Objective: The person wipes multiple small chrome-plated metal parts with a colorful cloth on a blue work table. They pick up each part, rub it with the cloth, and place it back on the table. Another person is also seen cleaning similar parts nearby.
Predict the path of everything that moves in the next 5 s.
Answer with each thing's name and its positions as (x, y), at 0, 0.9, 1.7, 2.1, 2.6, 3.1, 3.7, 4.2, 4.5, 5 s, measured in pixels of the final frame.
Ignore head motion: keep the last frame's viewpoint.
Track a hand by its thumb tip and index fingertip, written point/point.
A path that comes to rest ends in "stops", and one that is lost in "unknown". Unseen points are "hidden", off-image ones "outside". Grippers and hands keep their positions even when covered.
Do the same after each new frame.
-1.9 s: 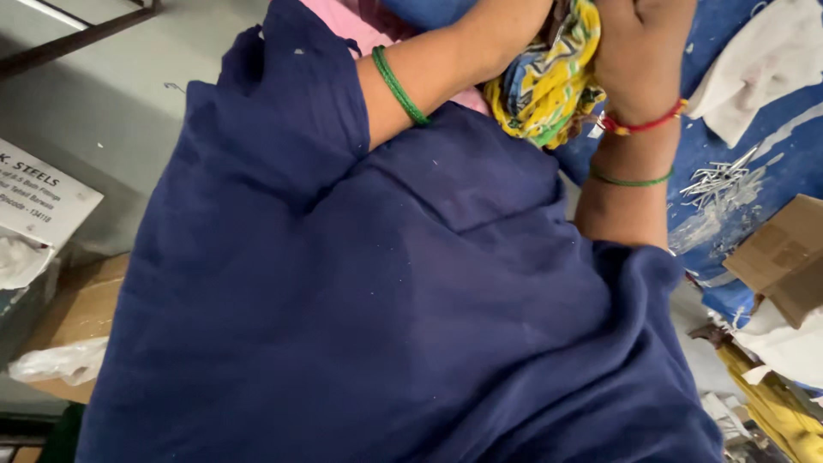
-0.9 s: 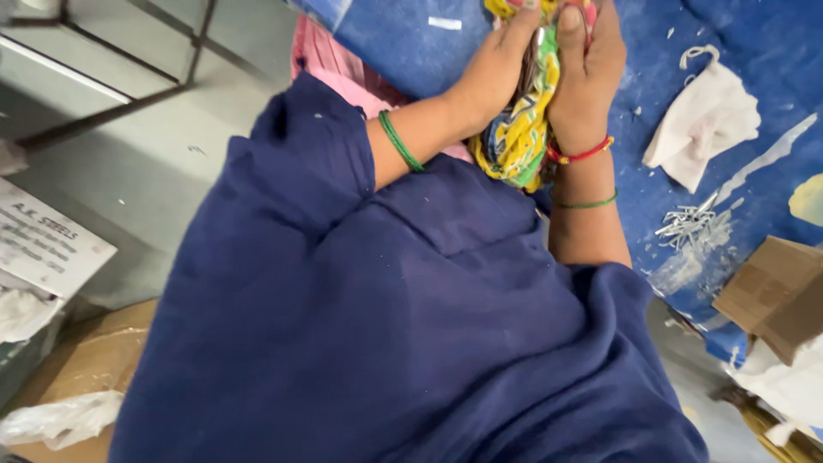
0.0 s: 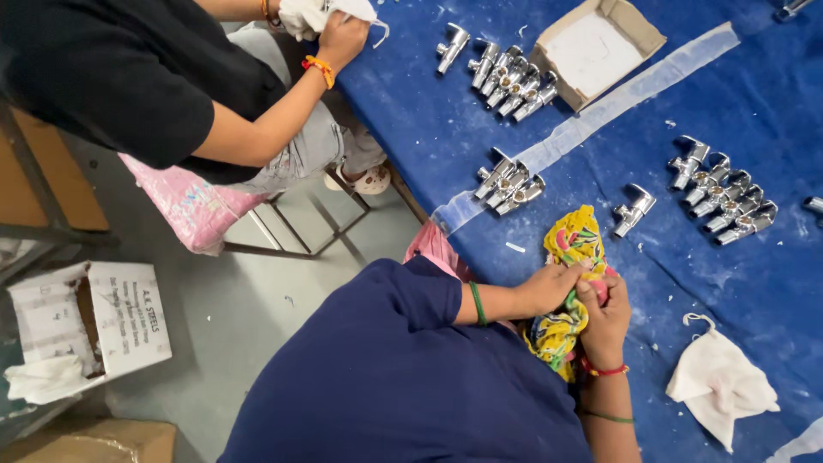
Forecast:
yellow patterned cloth: (575, 289) (587, 295) (579, 294) (590, 299) (595, 303) (597, 303) (600, 306) (604, 307) (595, 285) (609, 308)
chrome angle valve: hidden hidden hidden hidden (564, 295) (565, 295) (575, 300) (583, 294) (587, 290) (595, 284)
left hand: (586, 261)/(593, 283) (590, 259)/(610, 279) (587, 251)/(609, 270) (595, 271)/(608, 274) (581, 268)/(596, 276) (585, 269)/(600, 277) (596, 274)/(613, 281) (604, 280)/(618, 284) (608, 275)/(621, 274) (621, 285)/(636, 297)
right hand: (586, 280)/(591, 280) (602, 279)/(597, 282) (587, 278)/(589, 268) (609, 277)/(605, 279) (611, 286)/(619, 279) (615, 288)/(616, 290) (616, 291)/(621, 291) (620, 290)/(629, 285) (611, 277)/(622, 267) (634, 289)/(623, 286)

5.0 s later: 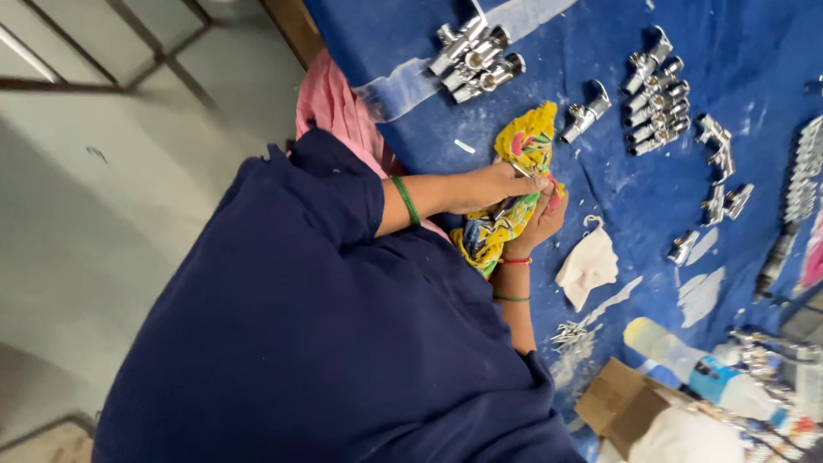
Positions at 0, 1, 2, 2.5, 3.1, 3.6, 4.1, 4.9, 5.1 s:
yellow patterned cloth: (521, 203) (528, 201) (537, 169) (538, 167) (532, 159) (538, 163) (545, 200) (580, 194) (577, 197)
chrome angle valve: (517, 180) (523, 182) (516, 174) (512, 171) (514, 168) (509, 166) (523, 184) (478, 234) hidden
left hand: (544, 185)/(552, 197) (545, 177)/(560, 191) (529, 156)/(537, 182) (529, 168)/(544, 164) (526, 167)/(541, 165) (507, 133)/(525, 151) (528, 184)/(534, 187) (474, 252)/(511, 236) (475, 250)/(509, 231)
right hand: (550, 187)/(538, 181) (558, 192)/(542, 190) (516, 185)/(522, 176) (501, 196)/(520, 185) (496, 191)/(517, 187) (512, 182)/(520, 163) (512, 202)/(518, 196) (526, 196)/(523, 187) (492, 218)/(491, 210)

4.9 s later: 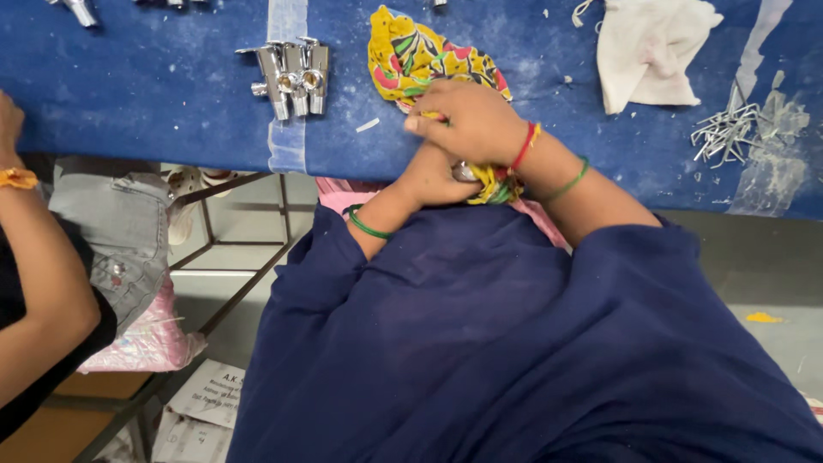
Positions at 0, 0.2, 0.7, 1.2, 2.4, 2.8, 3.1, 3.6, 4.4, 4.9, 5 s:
yellow patterned cloth: (440, 77) (442, 81) (442, 81) (442, 81) (457, 115) (453, 120) (467, 106) (466, 123) (441, 104) (422, 99) (422, 102)
chrome angle valve: (460, 167) hidden hidden hidden (421, 136) (428, 101) (443, 100) (440, 99) (426, 99) (417, 99) (417, 105)
left hand: (476, 181)/(489, 136) (474, 180)/(484, 133) (477, 172)/(487, 134) (457, 140)/(470, 107) (391, 91)/(433, 134) (414, 88)/(426, 70) (430, 96)/(427, 54) (423, 88)/(431, 68) (374, 95)/(418, 46) (377, 90)/(415, 45) (383, 97)/(412, 48)
right hand: (409, 132)/(410, 121) (406, 180)/(405, 170) (402, 200)/(397, 170) (394, 199)/(383, 155) (439, 52)/(433, 61) (448, 47)/(449, 44) (482, 61)/(493, 53) (477, 71)/(488, 71) (412, 143)/(406, 115) (423, 129)/(410, 89) (418, 132)/(408, 86)

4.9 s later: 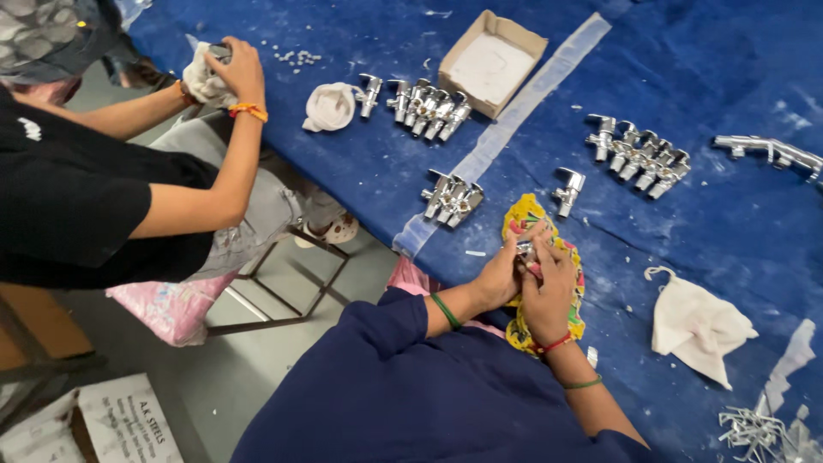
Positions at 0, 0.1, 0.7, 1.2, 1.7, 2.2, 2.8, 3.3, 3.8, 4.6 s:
chrome angle valve: (526, 253) (526, 256) (523, 260) (523, 271) (546, 260) (552, 259) (498, 234) (488, 262) (499, 256) (498, 261)
left hand: (507, 232)/(542, 224) (510, 237)/(539, 224) (509, 234)/(538, 226) (508, 235)/(547, 234) (532, 249)/(554, 249) (542, 258)/(555, 253) (514, 246)/(506, 247) (484, 224)/(495, 273) (485, 229)/(519, 231) (481, 241)/(513, 244)
right hand: (526, 271)/(536, 242) (521, 271)/(534, 239) (518, 271)/(541, 239) (532, 266)/(533, 242) (540, 264)/(558, 243) (561, 262)/(568, 240) (552, 263)/(544, 248) (542, 259)/(534, 250) (534, 259)/(527, 250) (530, 261)/(525, 256)

